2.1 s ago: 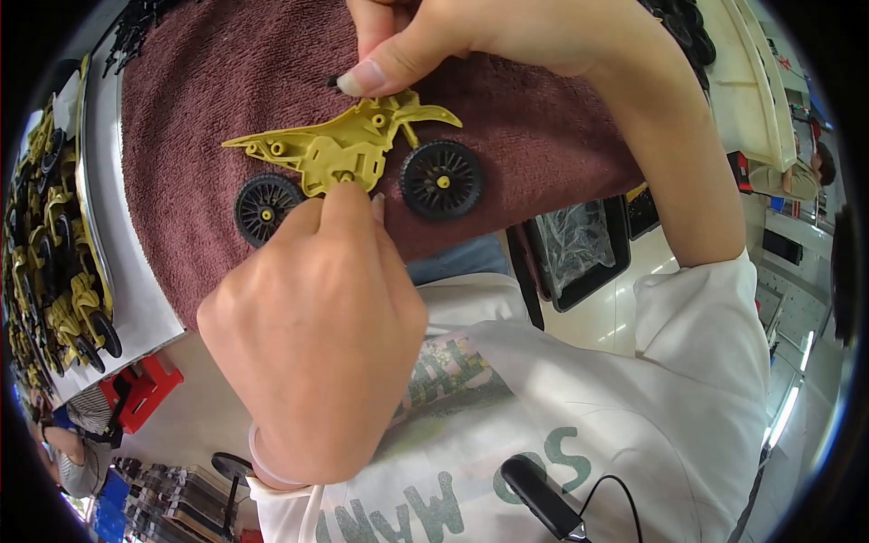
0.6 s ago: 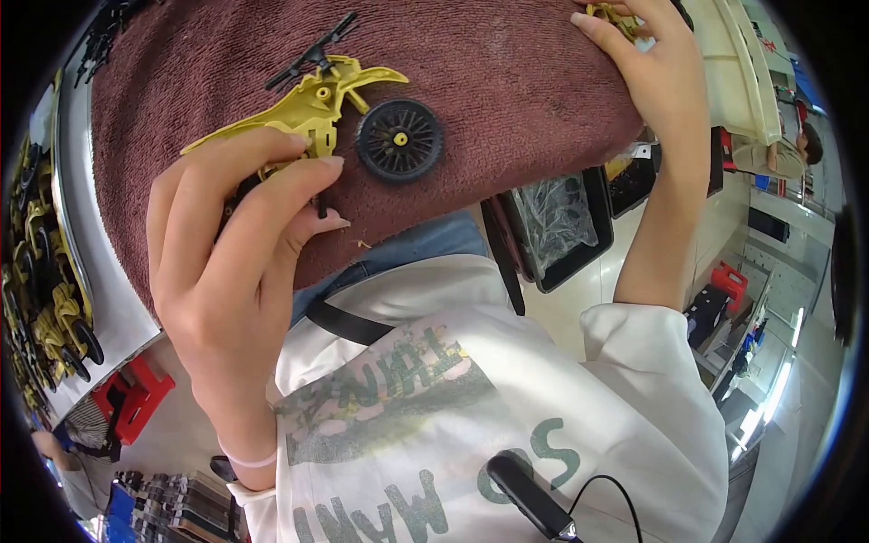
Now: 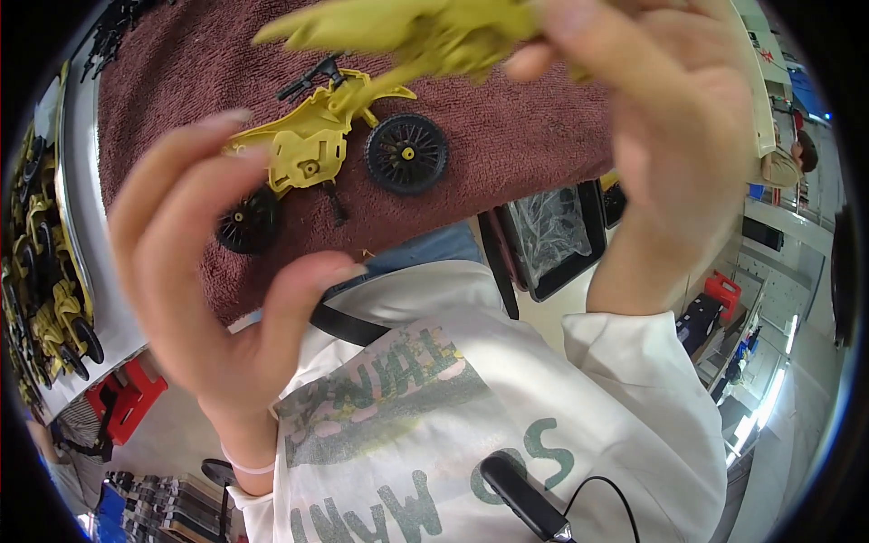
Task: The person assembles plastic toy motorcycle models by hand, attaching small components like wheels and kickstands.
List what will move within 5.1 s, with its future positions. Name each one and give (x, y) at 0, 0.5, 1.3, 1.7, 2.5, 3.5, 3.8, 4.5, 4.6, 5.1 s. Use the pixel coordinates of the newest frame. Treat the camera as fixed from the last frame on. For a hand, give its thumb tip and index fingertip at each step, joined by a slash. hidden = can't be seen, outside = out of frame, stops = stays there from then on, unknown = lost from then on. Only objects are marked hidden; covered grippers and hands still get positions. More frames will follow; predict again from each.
yellow toy motorcycle with black wheels: (307, 147) (307, 147) (296, 163) (299, 154) (305, 147) (272, 235) (265, 248) (249, 277) (253, 268) (262, 169)
yellow motorcycle body half shell: (421, 33) (311, 157) (299, 159) (302, 155) (305, 152) (273, 255) (267, 266) (244, 291) (253, 283) (269, 190)
black toy handlebar: (319, 71) (319, 71) (319, 71) (319, 71) (341, 67) (366, 128) (374, 133) (366, 200) (361, 168) (455, 131)
black toy kickstand: (334, 204) (334, 204) (334, 204) (334, 204) (342, 211) hidden hidden hidden hidden (227, 264)
left hand: (361, 258)/(267, 146) (278, 216)/(255, 142) (272, 207)/(254, 139) (273, 207)/(262, 129) (278, 211)/(256, 140) (251, 308)/(178, 223) (254, 336)/(181, 236) (175, 347)/(155, 246) (161, 348)/(152, 244) (283, 279)/(212, 187)
right hand: outside (378, 102)/(344, 57) (388, 141)/(370, 64) (384, 135)/(368, 67) (371, 128)/(365, 99) (329, 273)/(312, 127) (339, 283)/(315, 126) (306, 271)/(298, 195) (312, 275)/(304, 184) (368, 256)/(401, 99)

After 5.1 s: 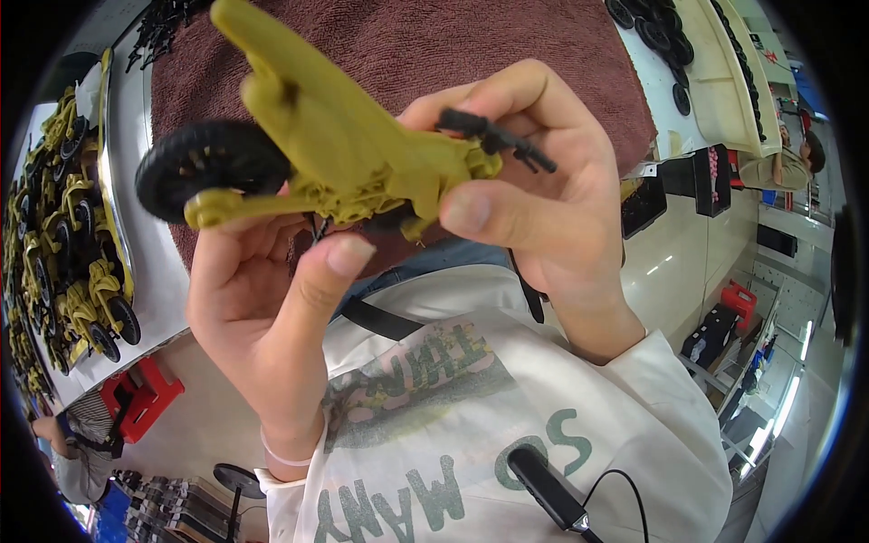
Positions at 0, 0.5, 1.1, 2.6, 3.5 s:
yellow toy motorcycle with black wheels: (350, 156) (435, 200) (450, 248) (437, 161) (480, 183)
yellow motorcycle body half shell: (356, 174) (448, 211) hidden (451, 172) (491, 198)
black toy kickstand: (320, 228) (312, 259) (335, 284) (383, 181) (408, 186)
left hand: (358, 251)/(289, 173) (373, 280)/(305, 212) (388, 273)/(315, 228) (370, 245)/(322, 184) (390, 274)/(333, 192)
right hand: (444, 224)/(465, 110) (415, 275)/(395, 180) (381, 273)/(390, 217) (517, 206)/(475, 70) (580, 194)/(529, 86)

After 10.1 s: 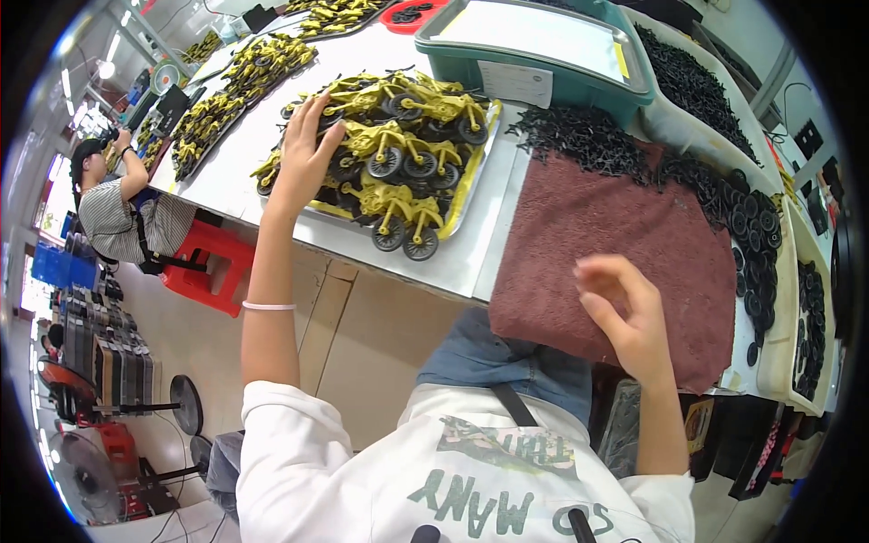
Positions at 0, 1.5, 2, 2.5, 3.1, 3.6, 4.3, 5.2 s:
metal tray of toy motorcycles: (383, 156) (332, 103) (347, 77) (357, 68) (345, 63) (344, 65) (332, 115) (326, 125)
left hand: (339, 127)/(323, 96) (284, 104)/(273, 118) (324, 78)/(304, 95) (324, 81)/(315, 88) (339, 109)/(326, 98) (339, 107)/(326, 96) (307, 181)/(303, 155) (301, 192)/(296, 169)
right hand: (586, 298)/(583, 275) (354, 118)/(368, 106) (392, 87)/(424, 84) (469, 201)/(449, 187) (592, 319)/(586, 300) (641, 308)/(639, 297) (648, 309)/(643, 296) (627, 290)/(624, 282)

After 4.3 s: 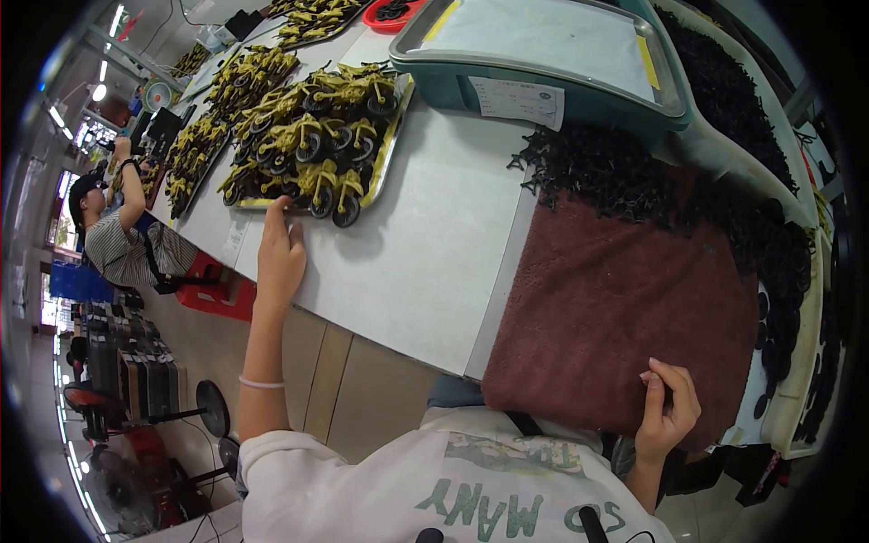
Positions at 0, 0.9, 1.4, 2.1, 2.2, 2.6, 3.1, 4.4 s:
metal tray of toy motorcycles: (315, 143) (308, 158) (317, 151) (312, 152) (300, 153) (310, 165) (314, 161) (307, 181)
left hand: (294, 226)/(286, 198) (291, 236)/(282, 213) (299, 234)/(289, 210) (279, 238)/(271, 218) (279, 238)/(271, 218) (274, 255)/(268, 231) (271, 260)/(267, 237) (303, 246)/(285, 233)
right hand: (656, 375)/(653, 362) (635, 359)/(633, 350) outside outside outside (670, 377)/(685, 354) (666, 374)/(680, 354) (711, 355)/(717, 333)

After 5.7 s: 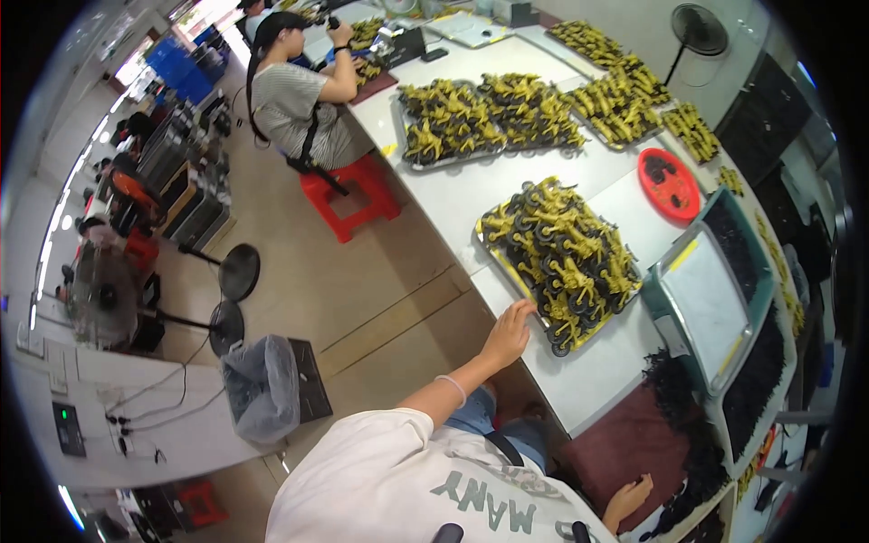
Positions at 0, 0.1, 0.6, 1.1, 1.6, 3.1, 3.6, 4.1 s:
left hand: (529, 330)/(535, 312) (528, 341)/(534, 319) (513, 351)/(522, 322) (504, 342)/(513, 323) (500, 342)/(501, 325) (503, 329)/(524, 315) (491, 324)/(535, 302) (504, 327)/(540, 302)
right hand: (634, 483)/(645, 476) (627, 479)/(641, 474) (590, 450)/(612, 453) (585, 452)/(607, 453) (597, 459)/(605, 458) (386, 460)/(374, 454) (373, 504)/(382, 495) outside

